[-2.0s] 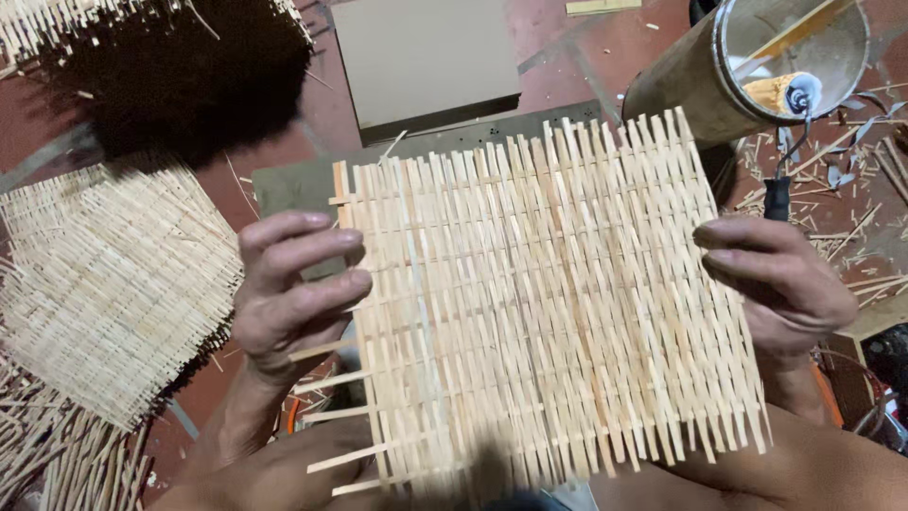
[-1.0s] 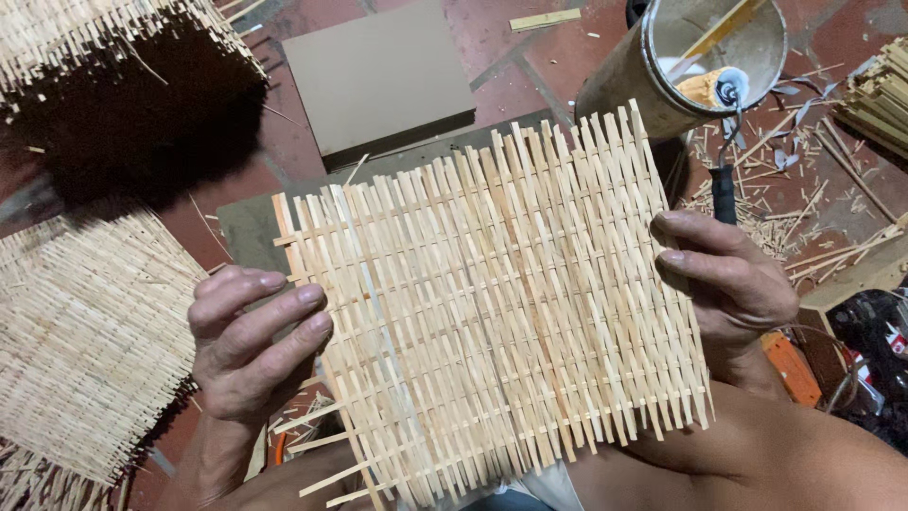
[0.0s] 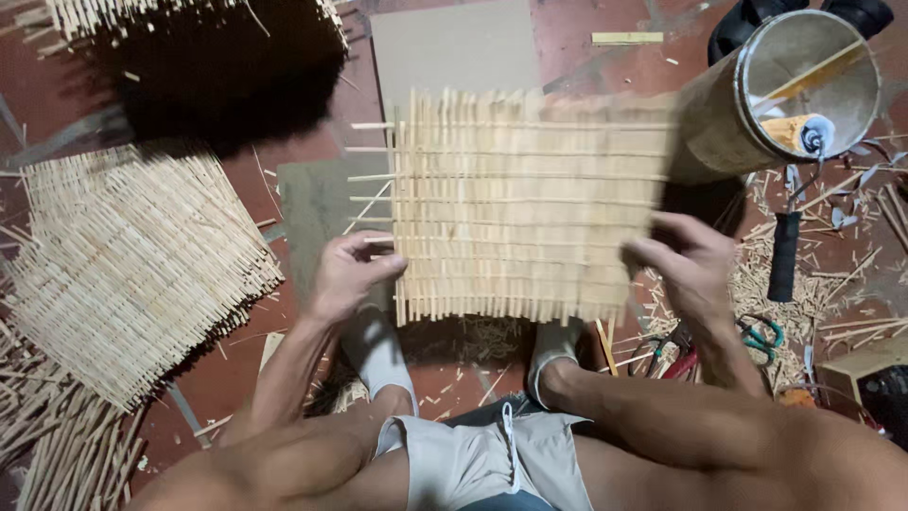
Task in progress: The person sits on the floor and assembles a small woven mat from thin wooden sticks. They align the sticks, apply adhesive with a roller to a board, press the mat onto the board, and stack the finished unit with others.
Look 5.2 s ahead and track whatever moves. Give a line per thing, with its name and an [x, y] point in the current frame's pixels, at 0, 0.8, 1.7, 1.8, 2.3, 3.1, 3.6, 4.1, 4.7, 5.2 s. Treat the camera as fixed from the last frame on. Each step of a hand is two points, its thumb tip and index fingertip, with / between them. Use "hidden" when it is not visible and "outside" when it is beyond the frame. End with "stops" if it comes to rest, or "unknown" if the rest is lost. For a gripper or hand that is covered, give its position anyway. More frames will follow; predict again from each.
woven stick mat: [522, 210] [447, 216] [456, 223] stops
flat notched wooden block: [270, 352] [270, 352] [270, 352] [270, 352] [282, 375] [449, 227] [461, 215] [463, 212] [463, 207] [454, 216]
thin yellow stick tool: hidden [603, 302] [603, 302] [603, 302] [603, 302] [603, 302] [621, 286] [579, 161] [536, 128] [498, 137]
left hand: [398, 261]/[400, 242] [372, 260]/[359, 239] [380, 257]/[382, 239] [374, 258]/[381, 241] [304, 398]/[252, 381] [476, 254]/[478, 222] [488, 245]/[491, 214] stops
right hand: [643, 241]/[642, 221] [534, 239]/[538, 229] [530, 265]/[535, 240] [530, 263]/[535, 240] [643, 329]/[647, 317] [611, 317]/[624, 306] [628, 318]/[630, 304] [570, 194]/[565, 195] [529, 171]/[525, 167] [497, 172]/[492, 170]

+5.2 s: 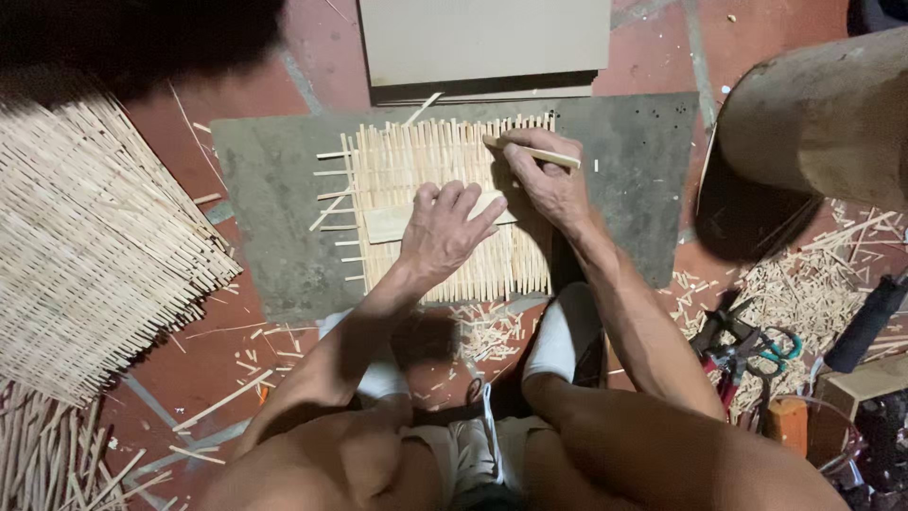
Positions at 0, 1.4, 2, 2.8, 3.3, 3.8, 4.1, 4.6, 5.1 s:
flat notched wooden block: [451, 219] [450, 212] [462, 208] stops
thin yellow stick tool: [533, 152] [503, 140] [456, 142] [428, 136] [590, 295] [577, 282] [580, 283] [541, 284] [541, 281]
left hand: [491, 230]/[503, 198] [487, 220]/[482, 219] [481, 221]/[477, 231] [478, 220]/[465, 237] [498, 239]/[505, 199] [495, 243]/[503, 204] [494, 242]/[504, 204] [494, 242]/[504, 201] [495, 233]/[505, 196]
right hand: [516, 145]/[509, 138] [477, 131]/[467, 128] [432, 139]/[429, 135] [418, 138]/[407, 131] [566, 291]/[564, 295] [557, 281]/[556, 286] [560, 278]/[557, 283] [521, 284]/[519, 283] [522, 282]/[522, 280]

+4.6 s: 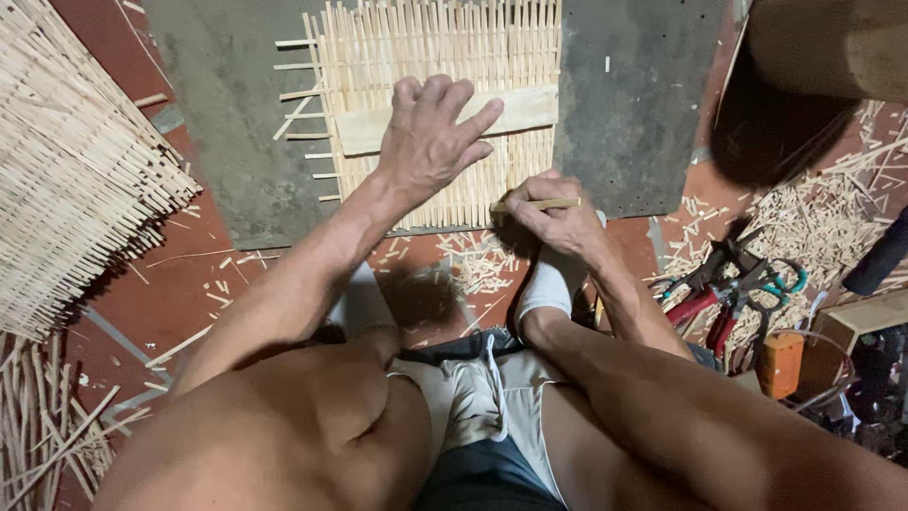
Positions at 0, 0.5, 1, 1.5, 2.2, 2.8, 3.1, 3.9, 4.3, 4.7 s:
thin yellow stick tool: [538, 204] [536, 201] [488, 203] [492, 203] [457, 207] [437, 209] [425, 209] [425, 201] [419, 203] [580, 182]
left hand: [487, 156]/[498, 104] [487, 147]/[500, 99] [476, 119]/[489, 95] [466, 106]/[484, 79] [465, 100]/[479, 77] [463, 95]/[482, 79] [461, 97]/[480, 78] [456, 84]/[480, 69] [446, 75]/[476, 67] [459, 109]/[471, 80]
right hand: [515, 205]/[513, 204] [517, 202]/[516, 201] [468, 204]/[471, 203] [473, 199]/[477, 209] [441, 207]/[441, 206] [421, 212]/[426, 215] [408, 207]/[414, 209] [406, 200]/[411, 206] [392, 205]/[395, 208] [547, 181]/[551, 193]

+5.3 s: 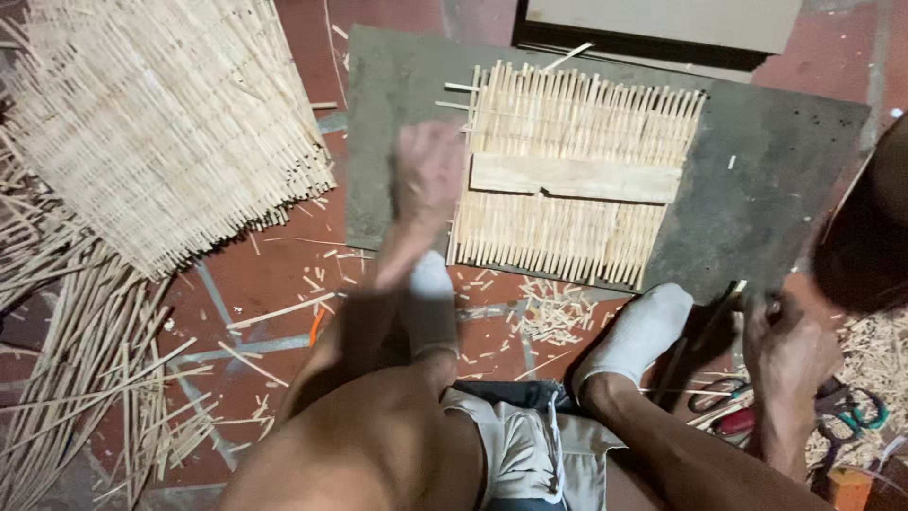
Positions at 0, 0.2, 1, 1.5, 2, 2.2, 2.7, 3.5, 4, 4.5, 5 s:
woven stick mat: [572, 173] [572, 173] [572, 173] [568, 180] [557, 194] [552, 200] [571, 241] [808, 262] [746, 264] [572, 197] [559, 197]
flat notched wooden block: [575, 177] [575, 177] [576, 180] [650, 149] [759, 198] stops
left hand: [458, 145]/[460, 122] [430, 132]/[423, 107] [436, 128]/[437, 134] [441, 134]/[435, 135] [428, 163]/[425, 164] [419, 179]/[416, 181] [456, 308]/[457, 310] [453, 326]/[454, 313] [447, 281]/[438, 257] [419, 216]/[404, 178] [473, 231]/[458, 182]
right hand: [737, 290]/[751, 289] [650, 242]/[656, 196] [604, 237]/[591, 191] [679, 210]/[704, 178] [670, 202]/[686, 184] [647, 211]/[661, 191] [654, 174]/[620, 164] outside [900, 336]/outside [677, 246]/[711, 205] [637, 253]/[666, 226]

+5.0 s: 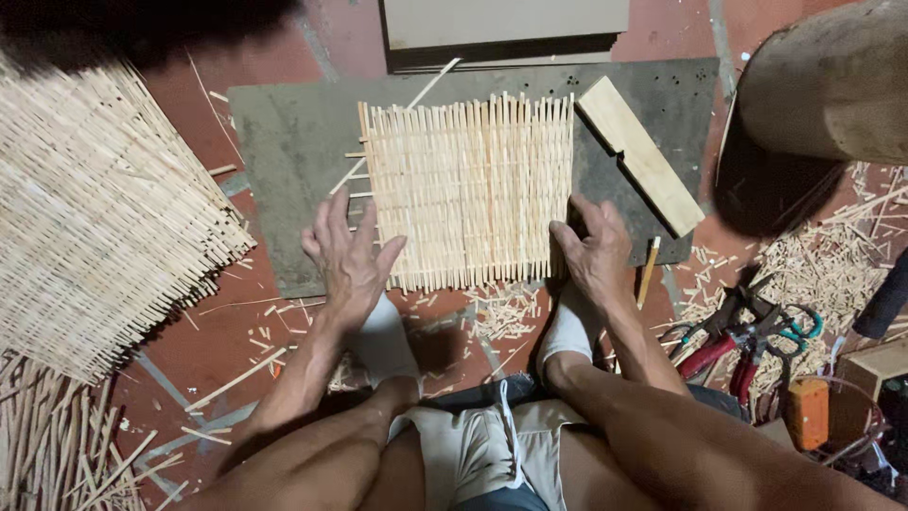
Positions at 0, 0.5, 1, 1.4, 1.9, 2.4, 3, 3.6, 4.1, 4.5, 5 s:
flat notched wooden block: [640, 156] [640, 156] [640, 156] [635, 150] [716, 214] [711, 236] stops
paint roller with black handle: [887, 295] [887, 295] [887, 295] [887, 295] [887, 295] [887, 295] outside outside outside outside outside
left hand: [402, 245]/[374, 203] [398, 240]/[375, 201] [399, 236]/[370, 198] [403, 258]/[365, 212] [383, 267]/[372, 236] [384, 273]/[367, 241] [371, 276]/[344, 244] [380, 268]/[368, 241] [371, 278]/[353, 247] [374, 282]/[355, 251] [378, 281]/[361, 251]
right hand: [557, 228]/[575, 197] [563, 222]/[578, 193] [575, 216]/[575, 194] [638, 204]/[672, 168] [691, 255]/[720, 238] [869, 280]/outside outside outside outside outside outside

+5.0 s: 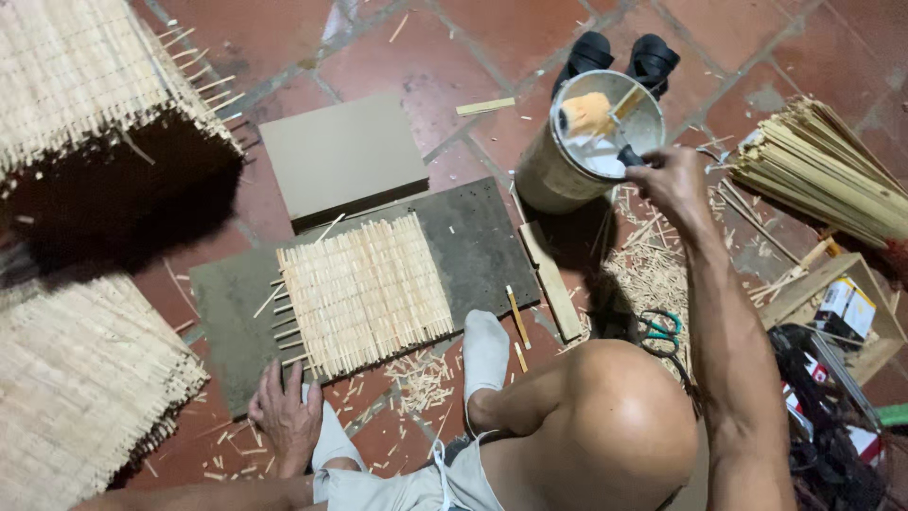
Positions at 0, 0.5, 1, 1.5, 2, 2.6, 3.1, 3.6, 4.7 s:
paint roller with black handle: [610, 133] [626, 139] [554, 112] [356, 135] [381, 116] [396, 100] [330, 89] [291, 94] [417, 163]
left hand: [315, 386]/[297, 364] [304, 382]/[285, 363] [303, 383]/[286, 369] [294, 385]/[280, 371] [301, 387]/[283, 374] [301, 390]/[284, 376] [303, 391]/[287, 378] stops
right hand: [630, 169]/[636, 160] [640, 187]/[645, 183] [605, 155]/[589, 160] [415, 154]/[414, 139] [448, 121]/[440, 104] [454, 101]/[448, 87] [381, 82]/[374, 73] [342, 92]/[335, 82] [440, 214]/[445, 198]

